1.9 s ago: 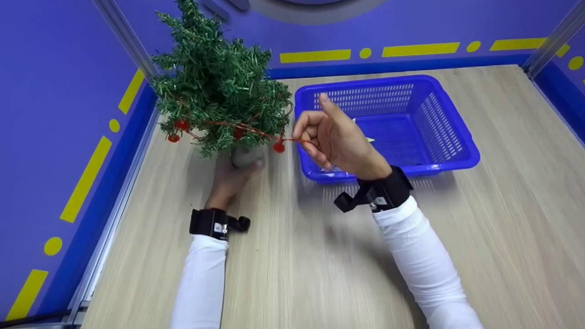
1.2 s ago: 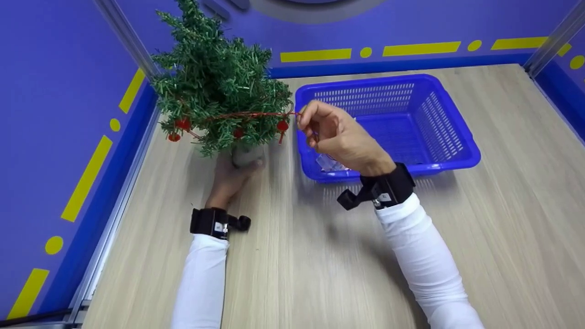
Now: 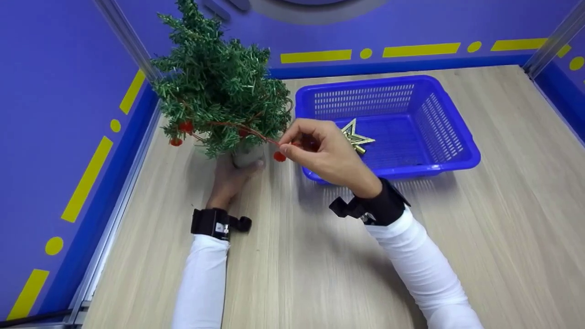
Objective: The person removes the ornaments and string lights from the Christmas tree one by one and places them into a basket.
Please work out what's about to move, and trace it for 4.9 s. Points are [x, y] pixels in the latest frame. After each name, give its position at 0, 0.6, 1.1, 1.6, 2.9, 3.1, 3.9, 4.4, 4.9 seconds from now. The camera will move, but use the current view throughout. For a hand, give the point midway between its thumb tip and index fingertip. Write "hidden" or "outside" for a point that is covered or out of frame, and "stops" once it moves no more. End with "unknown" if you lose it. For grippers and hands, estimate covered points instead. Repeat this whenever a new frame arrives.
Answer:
red string lights: [251, 131] [259, 134] [256, 136] [262, 123] [267, 131] [267, 129] [266, 129] [262, 148] [265, 152]
right hand: [285, 152] [288, 162] [291, 166] [306, 146] [311, 163] [312, 161] [311, 169] [314, 171] [327, 168]

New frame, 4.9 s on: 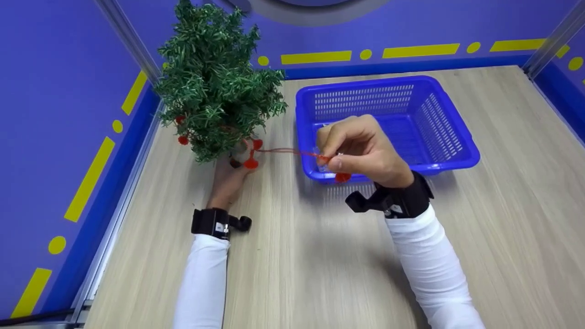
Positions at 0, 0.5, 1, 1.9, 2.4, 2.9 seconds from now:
red string lights: [267, 151] [263, 130] [279, 118] [268, 127] stops
right hand: [328, 167] [352, 140] [363, 120] [312, 156] [295, 141] [298, 142]

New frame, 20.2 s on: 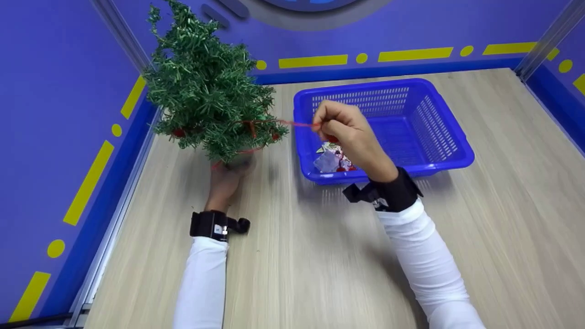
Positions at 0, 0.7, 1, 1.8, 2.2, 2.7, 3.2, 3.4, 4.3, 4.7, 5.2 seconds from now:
small green Christmas tree: [209, 91] [215, 90] [216, 88] [221, 88] stops
red string lights: [292, 123] [275, 144] [276, 149] [279, 134] [276, 144] [267, 153] [259, 150] [259, 144] [253, 162] [247, 167] [240, 174]
right hand: [322, 133] [292, 158] [305, 171] [304, 145] [304, 155] [292, 172] [276, 161] [280, 156] [275, 164] [275, 172] [268, 183]

